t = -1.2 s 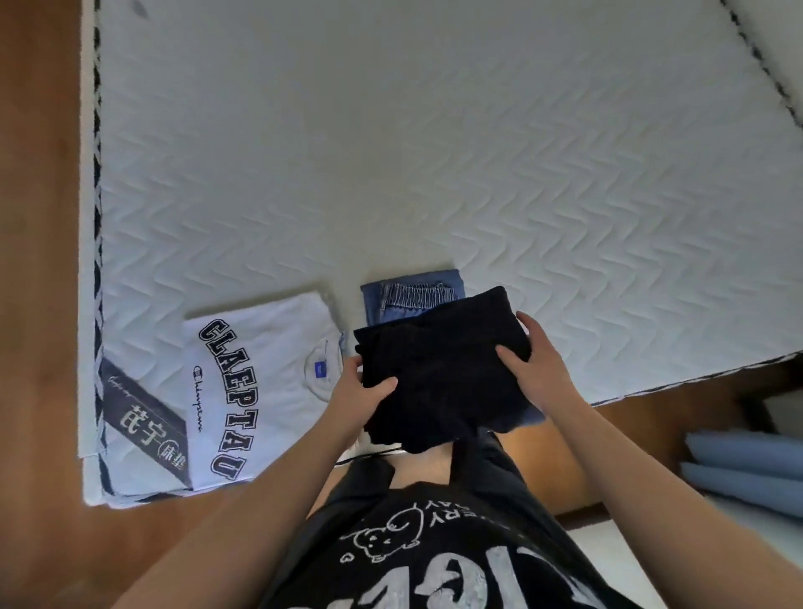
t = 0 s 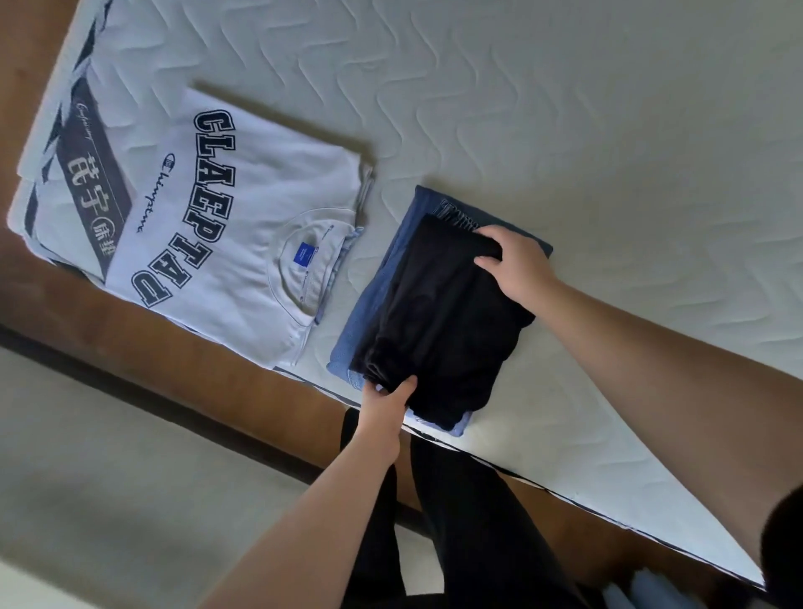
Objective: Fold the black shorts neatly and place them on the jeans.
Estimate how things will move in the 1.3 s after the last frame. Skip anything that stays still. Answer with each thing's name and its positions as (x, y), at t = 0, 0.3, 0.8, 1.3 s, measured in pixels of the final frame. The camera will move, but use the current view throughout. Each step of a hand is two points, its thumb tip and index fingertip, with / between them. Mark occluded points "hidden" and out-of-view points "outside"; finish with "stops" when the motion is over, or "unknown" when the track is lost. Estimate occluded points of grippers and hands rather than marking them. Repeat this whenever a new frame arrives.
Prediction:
left hand: (418, 376)/(393, 369) (416, 371)/(390, 366) (431, 297)/(442, 262) (446, 281)/(450, 236)
right hand: (476, 257)/(477, 232) (474, 256)/(484, 231) (495, 296)/(517, 264) (481, 301)/(511, 264)

